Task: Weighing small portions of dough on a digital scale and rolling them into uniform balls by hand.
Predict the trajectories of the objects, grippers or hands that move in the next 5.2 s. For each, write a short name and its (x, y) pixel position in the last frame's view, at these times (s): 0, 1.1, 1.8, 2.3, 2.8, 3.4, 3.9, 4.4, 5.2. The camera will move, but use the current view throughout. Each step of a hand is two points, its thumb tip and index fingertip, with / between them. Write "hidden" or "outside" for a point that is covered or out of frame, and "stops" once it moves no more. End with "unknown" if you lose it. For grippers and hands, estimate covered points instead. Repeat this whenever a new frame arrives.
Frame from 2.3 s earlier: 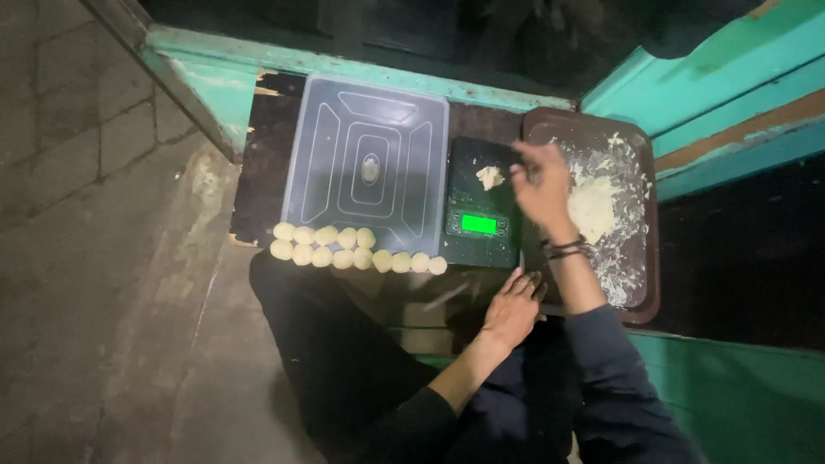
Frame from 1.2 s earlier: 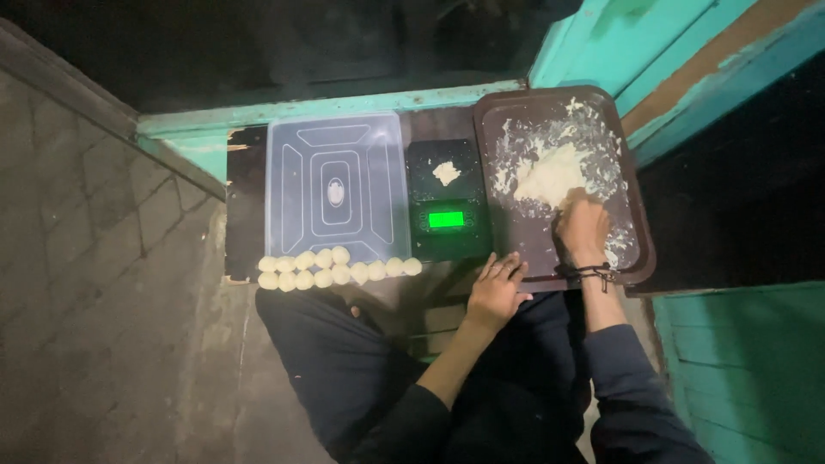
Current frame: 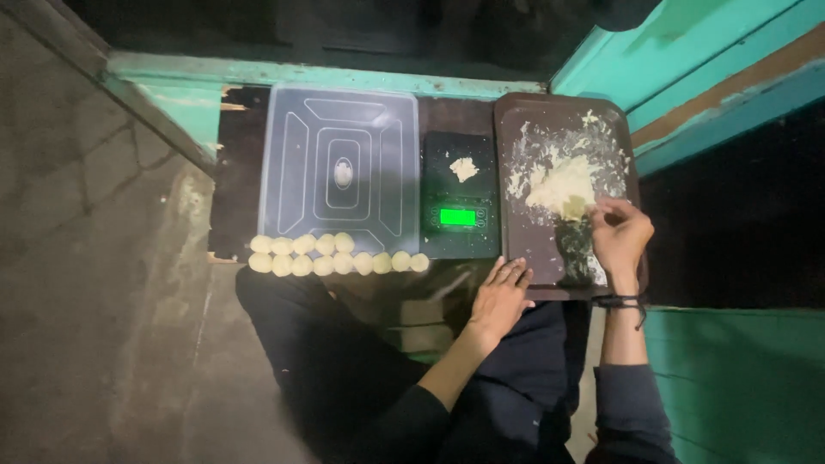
small pinch of dough: hidden (497, 171) (511, 188) (496, 194) (452, 237) (447, 252) (496, 264) hidden hidden
left hand: (533, 305)/(530, 271) (530, 305)/(527, 277) (508, 194)/(510, 188) (489, 196)/(493, 191) (451, 237)/(451, 234) (453, 257)/(449, 247) (497, 270)/(499, 263) (513, 287)/(509, 279) (469, 290)/(470, 281)
right hand: (594, 212)/(595, 203) (497, 168)/(497, 154) (519, 190)/(513, 185) (507, 196)/(509, 182) (476, 161)/(475, 159) (483, 159)/(481, 153) (492, 266)/(493, 254) (572, 195)/(565, 191) (456, 175)/(456, 168)

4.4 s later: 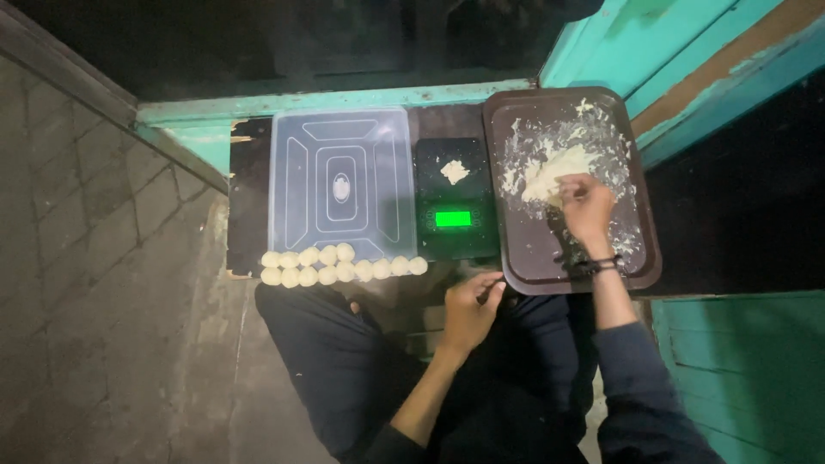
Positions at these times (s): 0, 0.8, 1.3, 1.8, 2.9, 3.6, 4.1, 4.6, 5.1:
pale dough portion: (454, 171) (447, 170) (406, 245) (426, 281) hidden (407, 302) (453, 171) (428, 186) (428, 186)
left hand: (505, 283)/(501, 275) (462, 289)/(463, 280) (379, 223)/(415, 210) (374, 250)/(448, 220) (361, 243)/(399, 209) (321, 258)/(365, 216) (412, 288)/(434, 279) (424, 318)/(432, 313) (417, 315)/(426, 313)
right hand: (568, 187)/(560, 183) (451, 178)/(451, 172) (421, 249)/(404, 198) (417, 240)/(412, 194) (389, 361)/(380, 306) (389, 308)/(378, 255) (443, 176)/(449, 159) (492, 125)/(495, 105) (454, 162)/(453, 150)

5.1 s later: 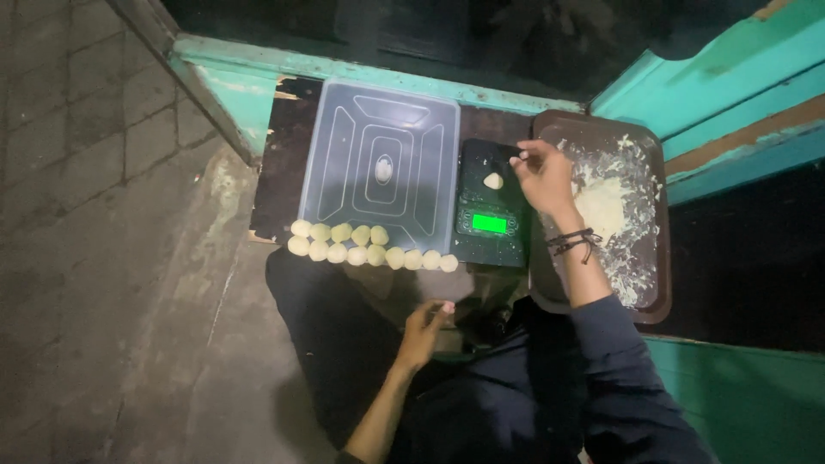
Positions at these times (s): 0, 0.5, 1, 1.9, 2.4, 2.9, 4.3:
pale dough portion: (492, 180) (469, 187) (390, 235) stops
pale dough portion: hidden hidden hidden hidden (574, 238) (499, 163) (488, 168)
left hand: (447, 305)/(452, 305) (447, 305)/(450, 302) (443, 305)/(443, 303) (557, 307)/(563, 266) (556, 309)/(557, 269) (541, 334)/(541, 311) (544, 324)/(550, 293)
right hand: (515, 160)/(517, 148) (468, 197)/(464, 181) (391, 244)/(394, 225) (591, 223)/(601, 204) (572, 250)/(579, 230) (510, 171)/(509, 160) (589, 225)/(617, 221)

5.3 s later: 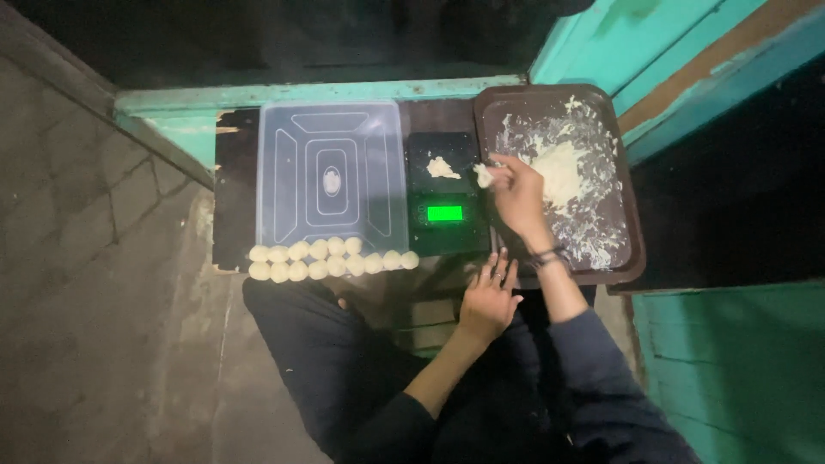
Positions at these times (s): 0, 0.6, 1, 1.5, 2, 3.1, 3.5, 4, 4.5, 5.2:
small pinch of dough: (483, 175) (448, 151) (434, 159) hidden hidden hidden hidden hidden hidden hidden
left hand: (522, 297)/(515, 261) (518, 304)/(509, 265) (515, 303)/(509, 263) (516, 304)/(508, 263) (514, 304)/(511, 261) (509, 305)/(497, 298) (513, 301)/(503, 290) (448, 188)/(447, 175) (443, 173)/(443, 160) (465, 308)/(464, 293)
right hand: (500, 183)/(490, 156) (458, 150)/(450, 145) (461, 157)/(445, 159) (476, 130)/(468, 126) (495, 152)/(489, 144) (451, 182)/(456, 173) (460, 173)/(455, 168) (463, 177)/(461, 177) (514, 169)/(502, 162) (540, 190)/(542, 180)

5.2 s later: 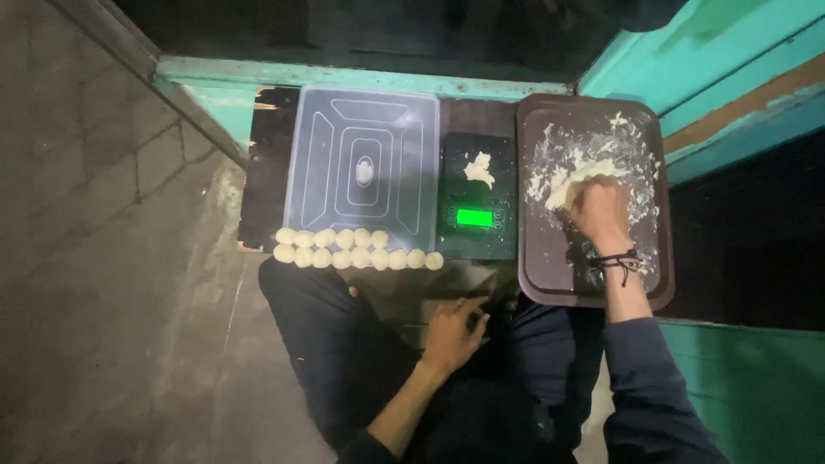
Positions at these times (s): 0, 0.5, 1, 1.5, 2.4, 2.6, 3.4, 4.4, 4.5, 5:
left hand: (485, 316)/(485, 301) (478, 234)/(480, 226) (487, 175)/(484, 177) (485, 180)/(482, 175) (468, 313)/(469, 299) (469, 305)/(468, 294) (491, 175)/(490, 172) (469, 276)/(468, 267) (464, 313)/(466, 303) (444, 330)/(447, 314)
right hand: (575, 203)/(578, 193) (491, 189)/(495, 180) (494, 179)/(496, 168) (540, 181)/(531, 167) (528, 177)/(526, 164) (493, 188)/(495, 178) (499, 183)/(501, 166) (573, 174)/(574, 175) (558, 162)/(557, 156) (485, 184)/(476, 163)

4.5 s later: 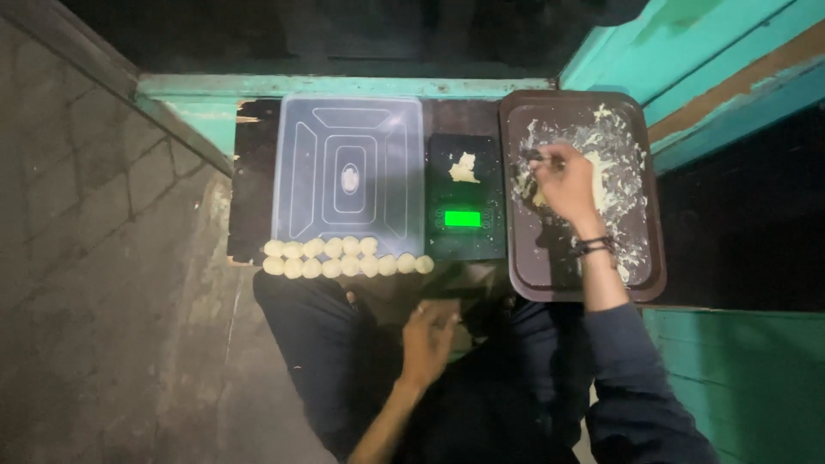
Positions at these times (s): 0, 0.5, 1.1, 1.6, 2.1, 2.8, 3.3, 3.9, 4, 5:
pale dough portion: (463, 169) (452, 180) (421, 231) hidden hidden (437, 346) (458, 247) (429, 202) stops
left hand: (455, 317)/(456, 307) (436, 335)/(438, 319) (396, 225)/(425, 212) (406, 256)/(463, 240) (393, 285)/(412, 259) (379, 273)/(426, 239) (343, 258)/(359, 235) (447, 318)/(455, 314) stops
right hand: (537, 163)/(536, 157) (469, 188)/(458, 168) (445, 232)/(430, 206) (436, 250)/(457, 190) (420, 370)/(408, 308) (421, 383)/(398, 348) (443, 241)/(442, 236) (544, 99)/(540, 85) (565, 91)/(566, 80) (431, 214)/(430, 199)

